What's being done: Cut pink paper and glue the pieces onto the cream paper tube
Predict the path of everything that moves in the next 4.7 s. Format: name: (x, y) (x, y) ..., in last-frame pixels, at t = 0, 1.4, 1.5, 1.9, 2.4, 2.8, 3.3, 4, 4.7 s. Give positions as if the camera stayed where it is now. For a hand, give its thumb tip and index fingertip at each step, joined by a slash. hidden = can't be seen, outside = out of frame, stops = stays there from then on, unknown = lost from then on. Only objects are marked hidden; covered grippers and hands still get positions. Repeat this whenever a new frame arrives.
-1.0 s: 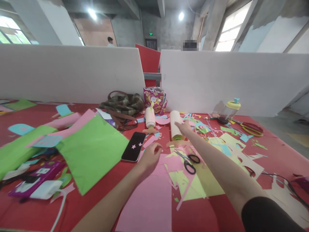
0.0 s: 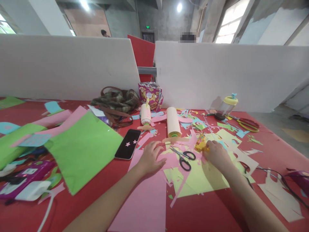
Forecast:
yellow glue gun: (203, 145) (213, 138) stops
black-handled scissors: (184, 158) (184, 158) (184, 158) (192, 150) (202, 148) stops
pale yellow paper sheet: (196, 175) (196, 175) (196, 175) (196, 175) (196, 175) (196, 175) (196, 175) (183, 157) (181, 158)
long pink paper offcut: (169, 160) (165, 156) (165, 155) (167, 155) (164, 152) (157, 148) (141, 147) stops
left hand: (165, 159)/(164, 152) (166, 162)/(165, 153) (166, 161)/(166, 152) (165, 160)/(162, 154) (158, 151)/(158, 153) (150, 149)/(155, 146) (173, 183)/(180, 161) (165, 158)/(164, 159) (166, 160)/(170, 160)
right hand: (207, 150)/(206, 148) (175, 180)/(168, 164) (176, 178)/(169, 166) (184, 165)/(178, 164) (191, 155)/(188, 157) (196, 151)/(191, 150) (189, 196)/(177, 162) (187, 169)/(186, 159) (197, 160)/(194, 164)

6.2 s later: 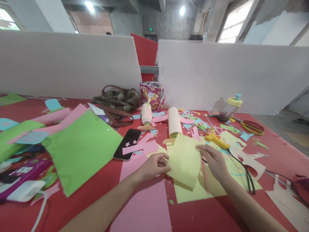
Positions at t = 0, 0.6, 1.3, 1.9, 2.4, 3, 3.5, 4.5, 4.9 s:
pale yellow paper sheet: (184, 160) (191, 178) stops
small rounded pink paper piece: (144, 139) (144, 139) hidden hidden hidden hidden hidden (181, 176) (179, 173)
long pink paper offcut: (141, 148) (138, 148) (155, 154) stops
left hand: (171, 169)/(169, 162) (158, 153)/(160, 147) (151, 142)/(152, 140) (148, 137)/(150, 134) (149, 136)/(152, 132) (150, 141)/(151, 140) unknown
right hand: (203, 151)/(196, 149) (197, 159)/(190, 157) (194, 159)/(189, 158) (194, 160)/(189, 160) (193, 161)/(189, 161) (192, 161)/(188, 162) (191, 161)/(188, 163) (186, 169)/(184, 161) (186, 169)/(184, 165)

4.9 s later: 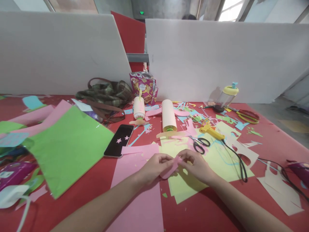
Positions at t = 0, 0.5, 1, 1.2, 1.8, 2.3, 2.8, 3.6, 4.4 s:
left hand: (175, 159)/(178, 165) (178, 163)/(178, 167) (178, 165)/(179, 169) (178, 162)/(179, 170) (176, 161)/(179, 165) (174, 159)/(178, 162) (173, 157)/(175, 165) (176, 161)/(179, 166) (176, 162)/(175, 168)
right hand: (180, 162)/(177, 159) (181, 159)/(179, 159) (181, 158)/(180, 158) (178, 162)/(178, 161) (180, 160)/(178, 162) (180, 163)/(174, 164) (180, 163)/(173, 162) (177, 163)/(179, 161) (180, 163)/(179, 169)

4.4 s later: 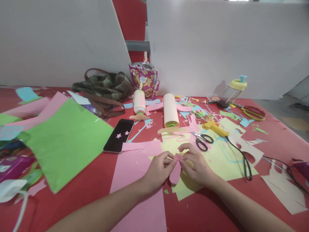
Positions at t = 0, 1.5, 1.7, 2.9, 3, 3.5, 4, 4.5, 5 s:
small rounded pink paper piece: (176, 169) (176, 160) (177, 163) (176, 168) (176, 167) (175, 171) stops
right hand: (182, 160)/(182, 166) (185, 161)/(179, 157) (180, 160)/(185, 167) (180, 160)/(180, 164) (180, 161)/(179, 161) (182, 163)/(179, 163) (177, 167)/(179, 161) (177, 164)/(182, 164) (178, 164)/(180, 167)

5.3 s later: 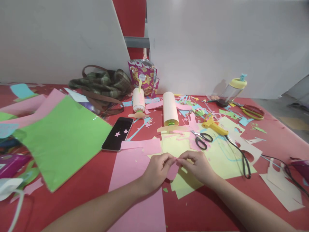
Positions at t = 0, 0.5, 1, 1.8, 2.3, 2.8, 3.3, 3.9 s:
small rounded pink paper piece: (174, 169) (175, 167) (178, 160) (177, 155) (177, 155) (178, 155) (176, 163) (176, 173)
left hand: (175, 158)/(178, 166) (177, 159)/(179, 165) (178, 158)/(179, 163) (175, 155)/(175, 158) (174, 155)/(177, 156) (175, 156)/(178, 155) (179, 163)/(178, 163) (176, 166)/(178, 173)
right hand: (178, 161)/(178, 165) (178, 159)/(180, 164) (182, 155)/(181, 158) (183, 153)/(181, 152) (182, 153)/(181, 154) (183, 152)/(182, 153) (182, 159)/(179, 162) (180, 171)/(180, 166)

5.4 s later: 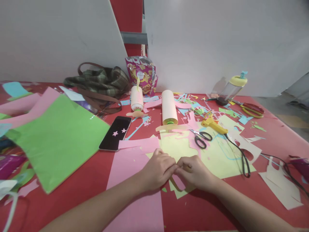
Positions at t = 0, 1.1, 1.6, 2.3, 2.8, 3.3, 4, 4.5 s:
small rounded pink paper piece: (178, 180) (176, 171) (176, 171) (175, 170) (176, 171) (176, 171) (176, 171) (177, 175)
left hand: (176, 165)/(172, 174) (171, 160)/(167, 170) (171, 159)/(168, 169) (172, 158)/(167, 169) (172, 158)/(167, 169) (172, 158)/(167, 169) (172, 158)/(168, 169) (174, 161)/(170, 170)

